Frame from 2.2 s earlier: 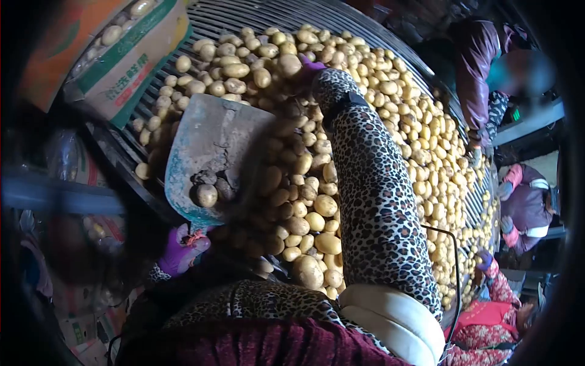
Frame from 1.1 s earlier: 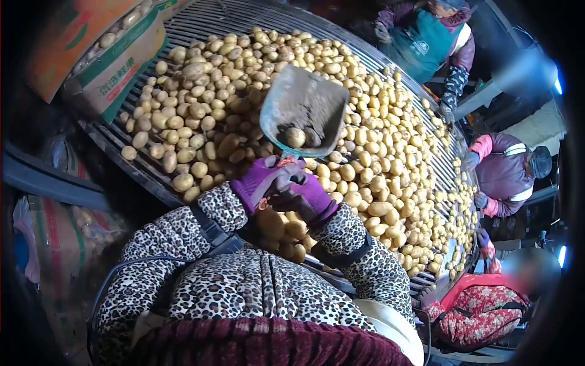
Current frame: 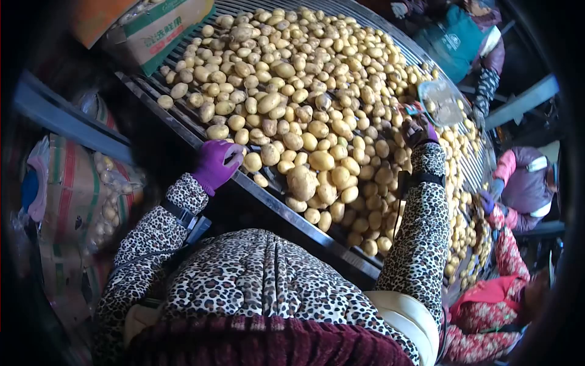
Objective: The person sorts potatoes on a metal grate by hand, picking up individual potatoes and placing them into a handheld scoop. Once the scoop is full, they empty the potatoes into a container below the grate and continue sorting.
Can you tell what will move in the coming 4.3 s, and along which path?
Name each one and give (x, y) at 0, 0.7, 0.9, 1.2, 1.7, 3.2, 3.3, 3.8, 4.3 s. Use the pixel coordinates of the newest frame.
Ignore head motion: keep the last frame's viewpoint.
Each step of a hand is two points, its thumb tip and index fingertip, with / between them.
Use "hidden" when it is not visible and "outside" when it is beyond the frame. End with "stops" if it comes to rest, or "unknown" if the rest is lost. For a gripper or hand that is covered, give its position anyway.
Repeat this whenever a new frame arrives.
teal metal scoop: (441, 102) (431, 124) stops
left hand: (243, 155)/(241, 151) (242, 139)/(241, 125) (245, 138)/(245, 121) (246, 138)/(245, 122) (247, 139)/(245, 123) (246, 142)/(245, 124) (246, 142)/(246, 124) (245, 139)/(246, 120) (247, 143)/(248, 122)
right hand: (428, 117)/(422, 115) (358, 237)/(374, 227) (358, 238)/(372, 229) (359, 237)/(372, 229) (359, 238)/(372, 230) (361, 239)/(374, 232) stops

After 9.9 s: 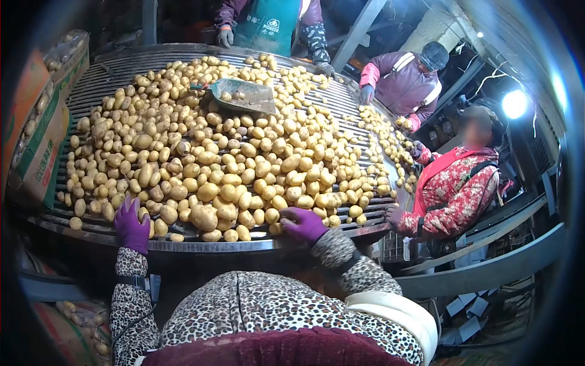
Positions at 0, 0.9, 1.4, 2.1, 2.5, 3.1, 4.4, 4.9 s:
teal metal scoop: (242, 95) (241, 93) (267, 78) (262, 73) (259, 67) (266, 67) stops
right hand: (282, 221)/(281, 211) (269, 105)/(264, 106) (269, 98)/(274, 99) (260, 103)/(268, 101) (253, 90)/(259, 89) (268, 98)/(266, 101) (288, 221)/(299, 195) (293, 228)/(300, 211)

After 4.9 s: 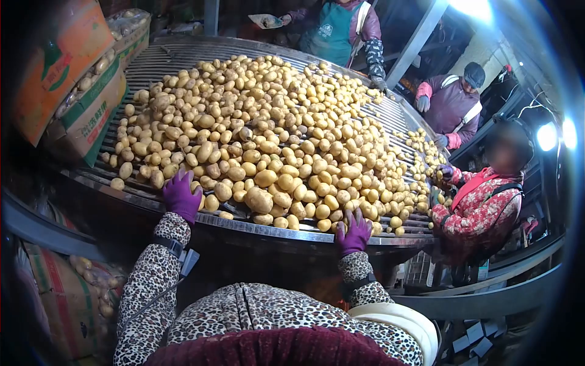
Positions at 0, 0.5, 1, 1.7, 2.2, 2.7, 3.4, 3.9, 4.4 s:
teal metal scoop: (265, 21) (265, 21) (265, 21) (265, 21) (265, 21) (265, 21) (220, 110) (285, 137) (309, 147)
left hand: (198, 189)/(191, 173) (199, 189)/(191, 173) (198, 189)/(191, 173) (194, 187)/(186, 171) (190, 186)/(179, 170) (192, 185)/(180, 170) (190, 184)/(178, 169) (214, 154)/(194, 126) (276, 193)/(264, 194)
right hand: (339, 225)/(348, 210) (338, 224)/(349, 210) (339, 225)/(350, 209) (360, 198)/(368, 183) (355, 103)/(347, 111) (284, 89)/(274, 101) (237, 113)/(228, 125) (285, 104)/(280, 106) (291, 132)/(292, 130)

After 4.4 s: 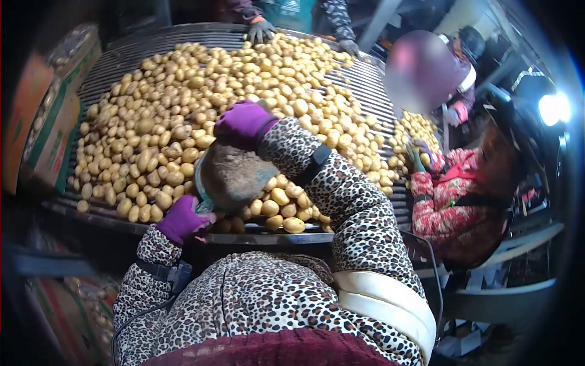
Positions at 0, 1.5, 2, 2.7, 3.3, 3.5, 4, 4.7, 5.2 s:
teal metal scoop: (233, 174) (212, 136) (229, 131) (262, 138) (256, 128) (235, 128) (205, 118) (191, 115) (187, 122)
left hand: (215, 216)/(205, 215) (183, 193)/(183, 197) (192, 187)/(192, 190) (205, 185)/(209, 183) (205, 185)/(208, 183) (203, 184)/(205, 182) (202, 187)/(204, 188) (201, 188)/(207, 187) (188, 193)/(187, 191)
right hand: (224, 139)/(227, 134) (336, 193)/(354, 166) (355, 194)/(370, 172) (364, 215)/(373, 203) (364, 204)/(376, 191) (363, 200)/(375, 187) (328, 145)/(334, 126) (314, 134)/(325, 123) (319, 140)/(325, 126)

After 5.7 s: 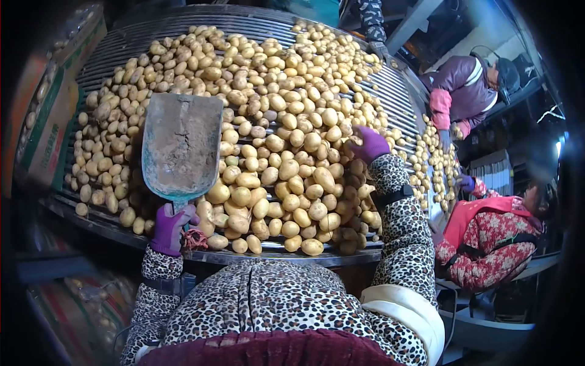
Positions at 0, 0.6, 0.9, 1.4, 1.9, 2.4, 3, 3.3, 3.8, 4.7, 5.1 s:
teal metal scoop: (182, 146) (182, 143) (183, 144) (180, 153) (184, 158) (243, 160) (238, 182) (168, 218) (162, 223) (258, 149) (285, 148)
small pale dirty potato: (355, 140) hidden hidden hidden hidden (289, 155) (267, 180) (184, 216) (159, 241) (261, 163) (281, 162)
small dark muddy potato: (270, 115) hidden hidden hidden hidden hidden (239, 178) (160, 188) (170, 216) (249, 182) (274, 179)
left hand: (190, 210)/(188, 207) (189, 208)/(192, 211) (191, 210)/(192, 211) (189, 218)/(189, 220) (194, 230)/(192, 230) (234, 231)/(232, 235) (230, 245)/(231, 258) (180, 270)/(183, 277) (182, 273)/(186, 278) (262, 214)/(259, 223) (289, 215)/(282, 233)
right hand: (348, 142)/(351, 126) (260, 123)/(256, 115) (263, 128)/(254, 118) (263, 129)/(257, 116) (260, 137)/(250, 124) (298, 141)/(285, 120) (338, 174)/(352, 140) (336, 238)/(348, 219) (333, 236)/(345, 215) (397, 167)/(401, 157) (396, 155)/(403, 152)

